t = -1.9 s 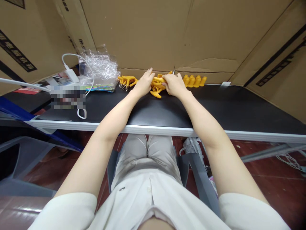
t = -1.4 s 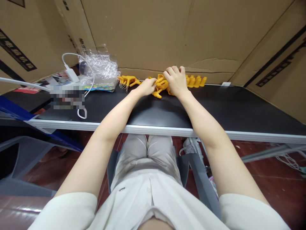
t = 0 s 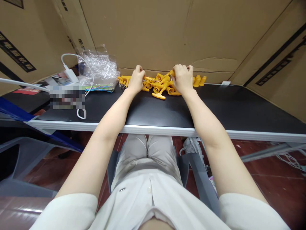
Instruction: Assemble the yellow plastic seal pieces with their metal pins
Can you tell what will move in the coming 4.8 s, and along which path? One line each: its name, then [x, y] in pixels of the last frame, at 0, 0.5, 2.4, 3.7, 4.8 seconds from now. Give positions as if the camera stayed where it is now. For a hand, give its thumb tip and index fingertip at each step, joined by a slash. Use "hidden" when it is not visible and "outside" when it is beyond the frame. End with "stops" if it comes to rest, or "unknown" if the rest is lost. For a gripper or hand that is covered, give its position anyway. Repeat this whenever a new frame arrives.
yellow T-handle with metal spiral: [146, 78] hidden [127, 79] [126, 79] hidden
yellow plastic sleeve: [173, 73] [173, 74] [207, 83] [204, 79] [202, 80]
right hand: [173, 72]/[170, 71] [174, 74]/[172, 71] [205, 88]/[205, 86] [194, 83]/[191, 81] [159, 79]/[158, 76]

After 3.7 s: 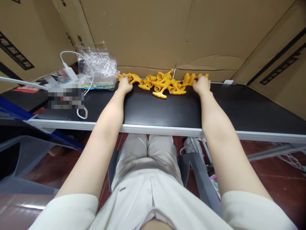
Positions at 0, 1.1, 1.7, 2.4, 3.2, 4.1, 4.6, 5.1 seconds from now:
yellow T-handle with metal spiral: [162, 75] [161, 76] [158, 66] [148, 71] [152, 76] [153, 78] [144, 70] [131, 74]
yellow plastic sleeve: hidden hidden [168, 64] [164, 73] [166, 74] [165, 78] [192, 74] [193, 80]
left hand: [130, 85]/[131, 77] [142, 86]/[144, 83] [145, 82]/[146, 68] [146, 77]/[150, 66] [151, 80]/[152, 77] [149, 81]/[151, 77] [142, 76]/[143, 75] [139, 76]/[135, 70]
right hand: [195, 81]/[193, 80] [160, 77]/[159, 74] [164, 59]/[165, 60] [165, 68]/[167, 73] [169, 76]/[163, 71] [164, 80]/[161, 77] [188, 76]/[190, 75] [191, 83]/[192, 81]

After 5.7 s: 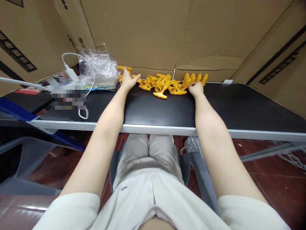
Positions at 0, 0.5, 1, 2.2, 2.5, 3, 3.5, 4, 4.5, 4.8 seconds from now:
yellow T-handle with metal spiral: hidden hidden hidden hidden [152, 82] [149, 78] [148, 74] [154, 71] [154, 73] [154, 74]
yellow plastic sleeve: hidden hidden hidden hidden [155, 82] [151, 63] [158, 74] [166, 72] stops
right hand: [189, 86]/[187, 86] [189, 81]/[187, 84] [187, 83]/[184, 84] [161, 85]/[157, 84] [159, 82]/[156, 84] [153, 84]/[149, 85] [161, 77]/[156, 70] [166, 71]/[162, 70] [170, 72]/[163, 70] [164, 75]/[161, 71]

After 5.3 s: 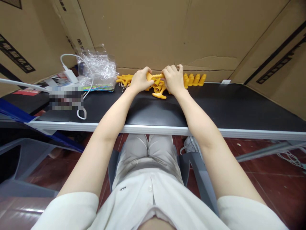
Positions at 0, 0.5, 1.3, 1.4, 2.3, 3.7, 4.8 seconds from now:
yellow T-handle with metal spiral: [153, 77] [153, 76] [154, 81] [153, 82] [140, 71] [126, 74] [128, 75]
yellow plastic sleeve: [164, 75] [163, 76] [172, 75] [174, 73] [194, 81] stops
left hand: [150, 82]/[152, 74] [149, 81]/[152, 73] [153, 84]/[151, 85] [153, 85]/[151, 86] [140, 77]/[140, 74] [134, 85]/[131, 76] [131, 88]/[130, 76]
right hand: [160, 74]/[159, 74] [162, 77]/[159, 73] [172, 74]/[170, 70] [174, 75]/[171, 70] [191, 80]/[189, 83] [192, 87]/[189, 85] [191, 82]/[188, 80]

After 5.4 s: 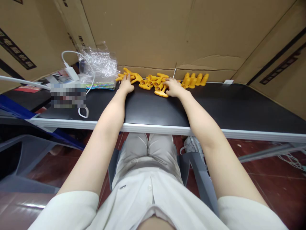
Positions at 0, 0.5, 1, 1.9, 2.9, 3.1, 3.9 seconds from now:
yellow T-handle with metal spiral: [162, 93] [162, 91] [160, 88] [153, 75] [155, 79] [155, 80] [154, 85]
yellow plastic sleeve: [167, 84] [168, 83] [168, 79] [164, 76] stops
left hand: [135, 86]/[128, 74] [131, 85]/[131, 75] [132, 90]/[134, 77] [153, 81]/[156, 72] [151, 82]/[152, 82] [150, 83]/[151, 81] unknown
right hand: [167, 92]/[161, 85] [170, 85]/[164, 82] [169, 81]/[163, 80] [163, 78]/[162, 74] [164, 79]/[160, 75] [162, 82]/[160, 78] [166, 76]/[160, 75]

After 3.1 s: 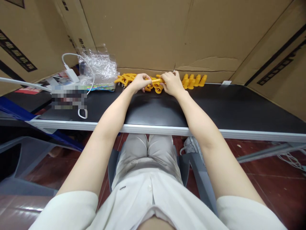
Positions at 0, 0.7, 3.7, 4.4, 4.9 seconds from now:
yellow T-handle with metal spiral: [154, 81] [153, 86] [127, 76] stops
yellow plastic sleeve: [163, 80] [162, 79] [198, 82] [197, 80] [198, 83]
right hand: [161, 83]/[159, 79] [165, 78]/[160, 77] [191, 84]/[195, 82] [191, 82]/[191, 80] [175, 90]/[175, 87]

